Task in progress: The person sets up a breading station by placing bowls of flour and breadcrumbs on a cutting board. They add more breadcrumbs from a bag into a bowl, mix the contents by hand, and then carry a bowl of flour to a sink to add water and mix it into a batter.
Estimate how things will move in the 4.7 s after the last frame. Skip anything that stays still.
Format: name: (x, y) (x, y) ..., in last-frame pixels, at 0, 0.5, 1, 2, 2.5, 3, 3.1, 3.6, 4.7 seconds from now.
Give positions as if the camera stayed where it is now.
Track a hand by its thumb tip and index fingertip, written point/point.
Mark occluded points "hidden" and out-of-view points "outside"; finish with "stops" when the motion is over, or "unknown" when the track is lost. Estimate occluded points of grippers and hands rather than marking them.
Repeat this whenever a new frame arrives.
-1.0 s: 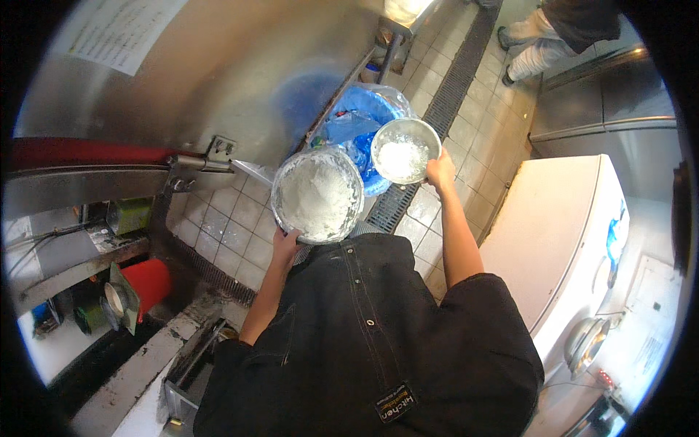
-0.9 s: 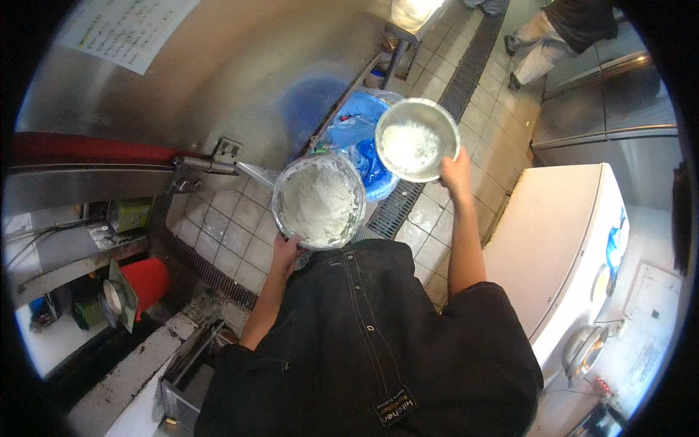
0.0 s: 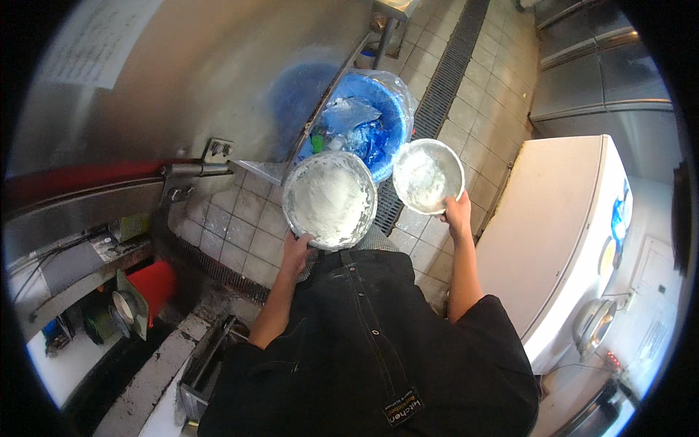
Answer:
large plastic-lined bowl of flour: (330, 200) (319, 198) (287, 147) (195, 185) (166, 241) (172, 280) (177, 286) (190, 301) (167, 310)
small flour-dusted steel bowl: (428, 176) (414, 147) (364, 106) (126, 160) (99, 219) (117, 271) (122, 281) (141, 316) (141, 316)
left hand: (312, 236)/(305, 223) (315, 232)/(311, 225) (312, 179)/(306, 174) (208, 202)/(208, 205) (180, 252)/(185, 256) (182, 281)/(189, 284) (186, 284)/(193, 287) (201, 305)/(206, 306) (182, 321)/(185, 321)
right hand: (448, 199)/(449, 187) (441, 159)/(441, 149) (407, 101)/(402, 89) (190, 124)/(189, 121) (144, 178)/(143, 174) (139, 247)/(139, 245) (140, 256)/(140, 255) (155, 270)/(154, 267) (169, 307)/(170, 309)

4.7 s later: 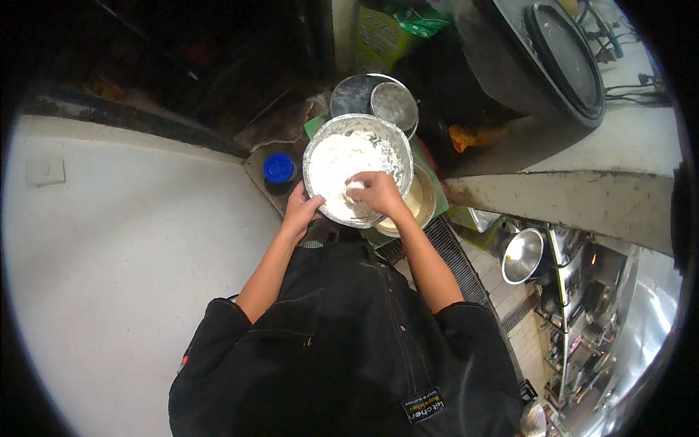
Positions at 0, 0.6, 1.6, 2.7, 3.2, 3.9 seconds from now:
large plastic-lined bowl of flour: (357, 169) (359, 171) (312, 152) (316, 142) (382, 231) (492, 383)
left hand: (323, 198)/(318, 180) (320, 200)/(317, 179) (294, 188)/(290, 173) (277, 153)/(278, 136) (317, 238)/(337, 198) (490, 381)/(494, 366)
right hand: (359, 194)/(355, 184) (345, 205)/(344, 194) (376, 176)/(380, 170) (349, 157)/(356, 148) (452, 314)/(463, 306) (472, 425)/(476, 423)

